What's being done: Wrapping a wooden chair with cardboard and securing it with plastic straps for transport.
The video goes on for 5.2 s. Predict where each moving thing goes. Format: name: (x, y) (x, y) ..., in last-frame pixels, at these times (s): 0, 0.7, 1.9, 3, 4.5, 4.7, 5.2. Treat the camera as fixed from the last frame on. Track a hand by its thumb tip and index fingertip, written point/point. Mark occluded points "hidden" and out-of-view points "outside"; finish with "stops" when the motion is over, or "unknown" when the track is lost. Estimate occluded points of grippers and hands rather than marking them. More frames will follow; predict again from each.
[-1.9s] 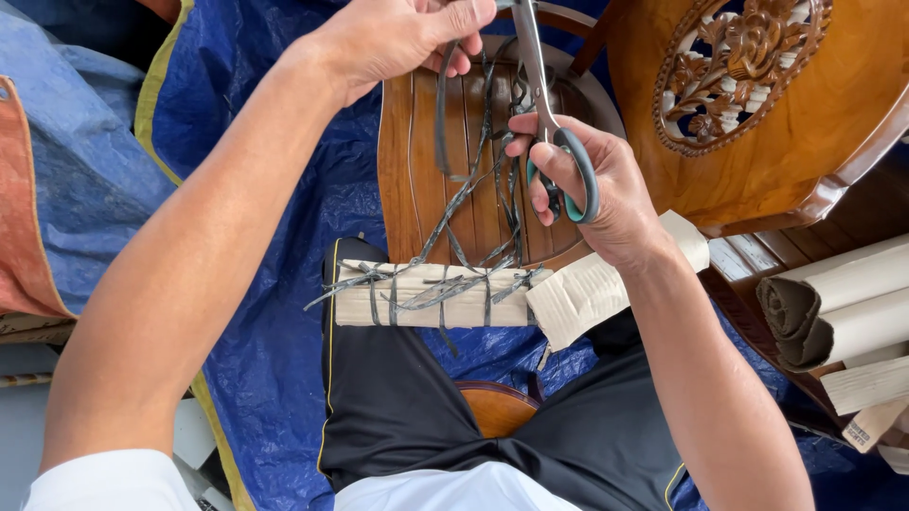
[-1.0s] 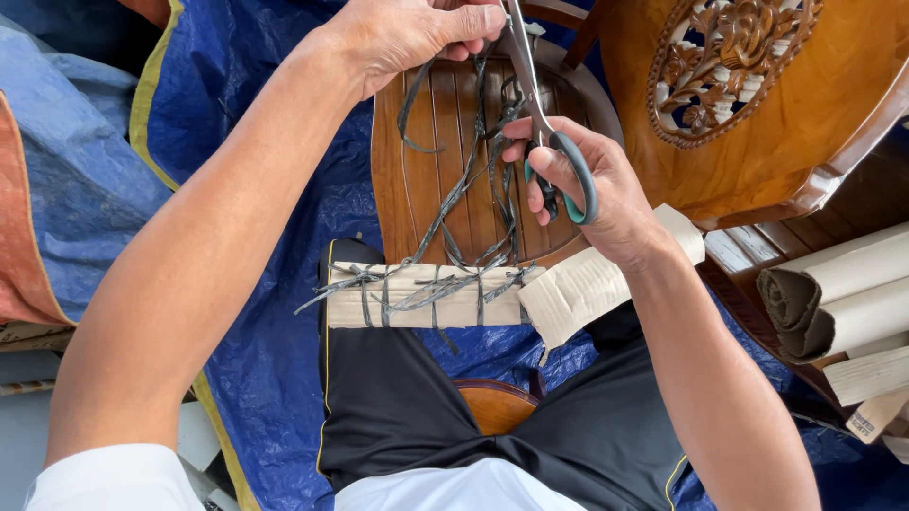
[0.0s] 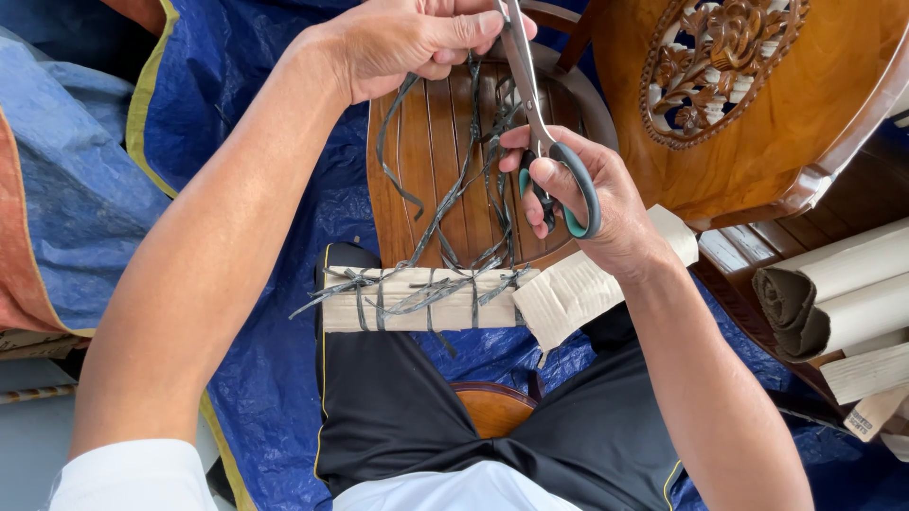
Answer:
scissors with teal and black handles: (540, 135) (567, 132) (507, 166) hidden (528, 166) stops
long tangled gray plastic strap: (463, 177) (463, 181) (484, 158) stops
short gray plastic strap: (398, 97) (432, 139) (419, 63) (661, 113) (645, 295) (651, 308) (662, 333)
beige cardboard sheet: (599, 280) (599, 280) (599, 280) (599, 280) (607, 263) (607, 256) (597, 256)
left hand: (502, 28)/(527, 40) (538, 76)/(545, 82) (438, 88)/(441, 94) (701, 51)/(713, 74) (631, 266)/(619, 241) (630, 262)/(618, 237) (631, 260)/(615, 230)
right hand: (536, 164)/(505, 141) (587, 153)/(534, 147) (521, 177)/(528, 159) (661, 167)/(643, 155) (638, 306)/(643, 298) (651, 310)/(644, 307) (665, 338)/(656, 336)

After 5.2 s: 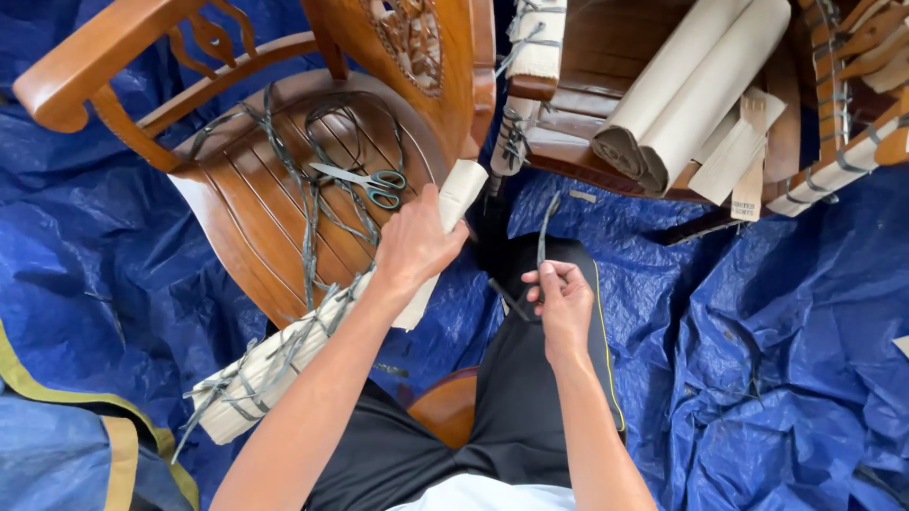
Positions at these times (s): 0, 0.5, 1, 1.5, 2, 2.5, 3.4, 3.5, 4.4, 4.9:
short gray plastic strap: (541, 263) (528, 258) (541, 264) (559, 280) (563, 277) (536, 297) (505, 288) (505, 288) (185, 249) (484, 267)
short gray plastic strap: hidden hidden hidden hidden hidden hidden hidden hidden (746, 347) (534, 318)
beige cardboard sheet: (443, 234) (466, 239) (458, 241) stops
left hand: (460, 225)/(435, 206) (490, 232)/(440, 166) (553, 280)/(542, 274) (563, 281)/(550, 273) (561, 289)/(558, 282) (533, 305)/(530, 298) (500, 289)/(497, 280) (504, 290)/(498, 280) (106, 243)/(105, 247) (460, 246)/(460, 237)
right hand: (545, 266)/(539, 268) (534, 257)/(531, 262) (560, 281)/(557, 284) (557, 302)/(563, 290) (574, 287)/(570, 269) (545, 289)/(548, 278) (530, 278)/(521, 285) (518, 285)/(518, 281) (828, 301)/(816, 315) (513, 324)/(491, 322)

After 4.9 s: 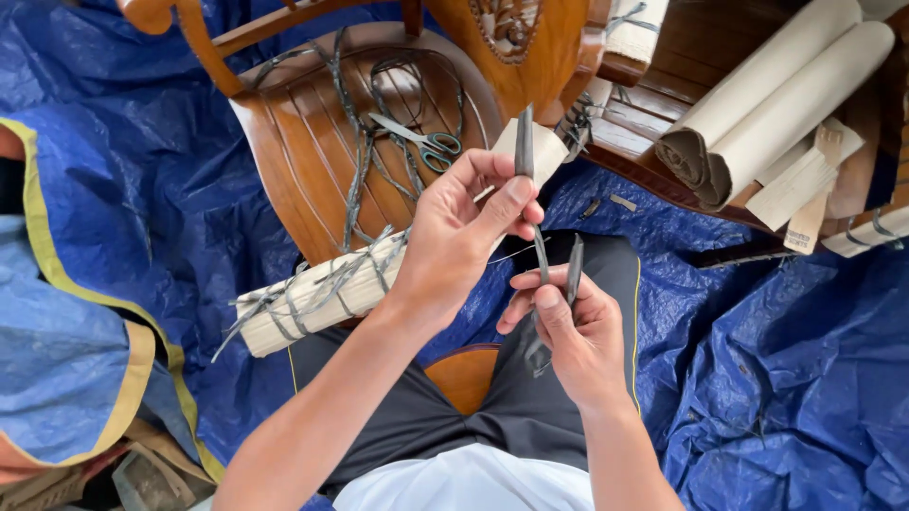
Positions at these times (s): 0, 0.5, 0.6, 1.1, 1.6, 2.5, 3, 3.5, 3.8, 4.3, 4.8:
short gray plastic strap: (535, 220) (527, 265) (513, 266) (483, 280) (482, 269) (451, 210) (478, 208) (462, 237) (470, 249) (476, 240) (461, 228)
short gray plastic strap: (572, 284) (546, 280) (536, 276) (506, 253) (498, 271) (483, 287) (506, 254) (508, 242) (503, 256) (495, 196) (461, 163)
beige cardboard sheet: (508, 177) (499, 196) (498, 197) (502, 197) (502, 199) (490, 202) (489, 202) (494, 203) (489, 200) (496, 199) (485, 193)
left hand: (522, 188)/(521, 182) (475, 263)/(455, 192) (469, 260)/(456, 188) (456, 265)/(465, 186) (460, 266)/(463, 190) (451, 200)/(447, 183) (440, 206)/(447, 192) (444, 235)/(448, 220) (455, 252)/(461, 238) (468, 250)/(464, 239) (470, 242)/(451, 225)
right hand: (550, 285)/(527, 281) (524, 272)/(516, 275) (512, 274)/(505, 278) (484, 247)/(482, 254) (497, 228)/(487, 246) (488, 229)/(480, 248) (475, 236)/(490, 249) (486, 241)/(485, 240) (484, 255)/(482, 251) (478, 204)/(475, 205) (446, 190)/(440, 187)

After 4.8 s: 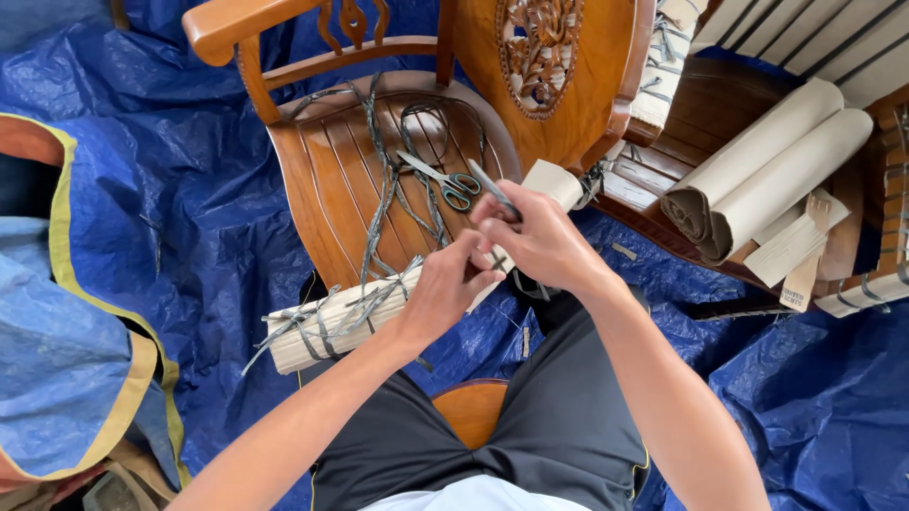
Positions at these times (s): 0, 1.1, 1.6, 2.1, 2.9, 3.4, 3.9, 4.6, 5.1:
short gray plastic strap: (504, 203) (466, 333) (467, 331) (479, 330) (523, 281) (525, 303) (520, 296) (564, 295) (512, 302)
beige cardboard sheet: (518, 230) (510, 239) (508, 244) (508, 246) (515, 236) (510, 232) stops
left hand: (502, 274)/(485, 257) (467, 226)/(454, 228) (468, 237)/(463, 235) (467, 240)/(472, 238) (471, 198)/(472, 204) (457, 198)/(461, 208) (499, 275)/(496, 268) (446, 217)/(450, 238) (495, 242)/(494, 233)
right hand: (489, 226)/(483, 223) (486, 269)/(483, 272) (479, 262)/(469, 260) (477, 260)/(472, 260) (497, 272)/(489, 274) (506, 286)/(492, 293) (518, 283)/(508, 277) (544, 281)/(524, 288) (511, 300)/(506, 287)

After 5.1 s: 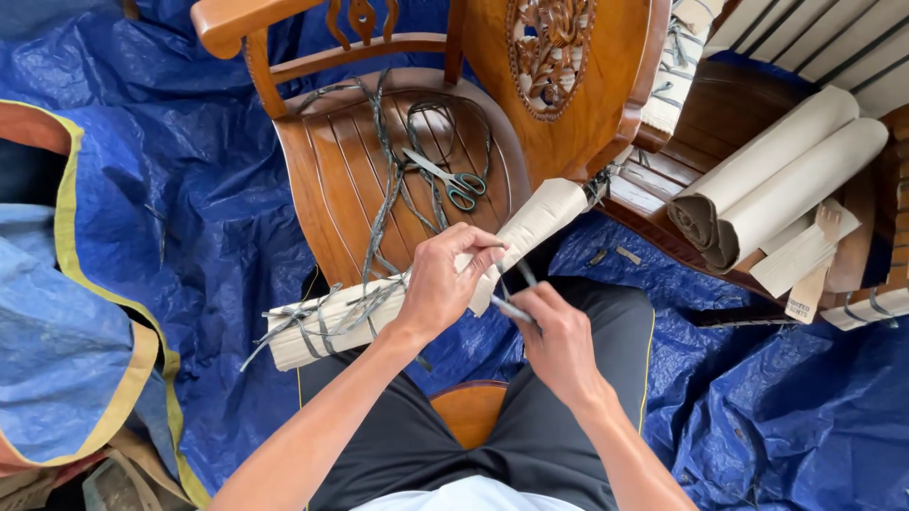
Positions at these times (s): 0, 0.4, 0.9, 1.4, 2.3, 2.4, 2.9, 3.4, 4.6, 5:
short gray plastic strap: (517, 312) (537, 279) (538, 274) (523, 251) (534, 248) (535, 248) (531, 255) (519, 278) (522, 252) (527, 243)
left hand: (501, 252)/(501, 243) (507, 255)/(511, 235) (505, 256)/(502, 249) (522, 273)/(524, 261) (500, 265)/(501, 247) (498, 261)/(495, 253) (489, 253)/(493, 248) (503, 243)/(494, 253) (500, 249)/(494, 239) (485, 263)/(477, 258)
right hand: (516, 310)/(511, 297) (523, 277)/(518, 266) (511, 260)/(508, 252) (505, 259)/(497, 258) (511, 246)/(505, 265) (510, 246)/(504, 263) (507, 266)/(504, 257) (514, 268)/(512, 254) (501, 253)/(503, 249) (500, 245)/(500, 251)

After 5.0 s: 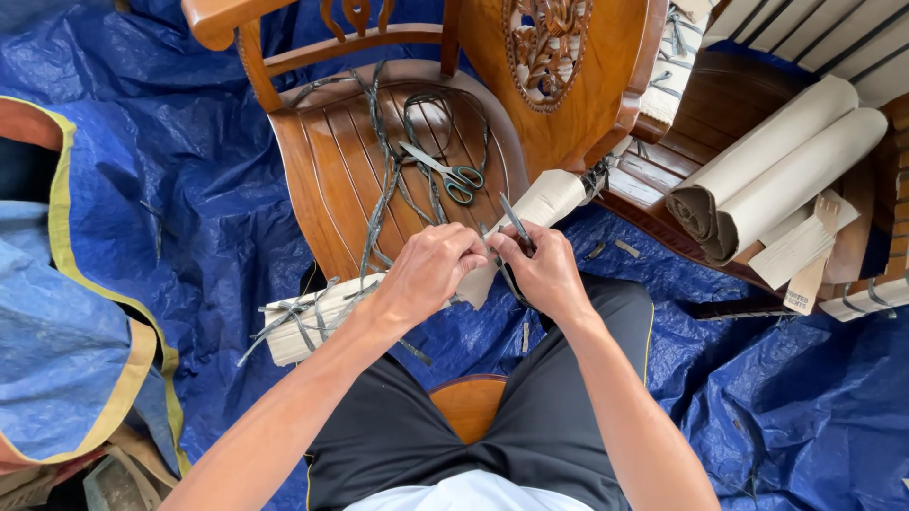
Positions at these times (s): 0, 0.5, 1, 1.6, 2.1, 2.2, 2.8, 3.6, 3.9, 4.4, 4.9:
short gray plastic strap: (489, 248) (487, 262) (494, 250) (493, 253) (495, 254) (496, 259) (493, 277) (487, 253) stops
short gray plastic strap: (523, 236) (529, 241) (497, 264) (506, 277) (513, 285) (516, 296) (522, 308) (518, 260) (515, 259) (534, 252) (559, 193)
left hand: (480, 256)/(472, 252) (489, 254)/(501, 230) (489, 253)/(481, 223) (487, 241)/(495, 236) (486, 255)/(485, 246) (487, 254)/(483, 246) (530, 296)/(528, 279) (490, 209)/(484, 229) (502, 210)/(494, 227) (490, 184)/(490, 183) (503, 186)/(497, 186)
right hand: (495, 238)/(496, 244) (498, 257)/(500, 254) (493, 261)/(502, 247) (496, 252)/(505, 247) (501, 256)/(509, 256) (499, 268)/(508, 270) (504, 290)/(508, 283) (527, 258)/(518, 259) (516, 245)/(504, 246) (560, 267)/(548, 256) (570, 190)/(558, 198)

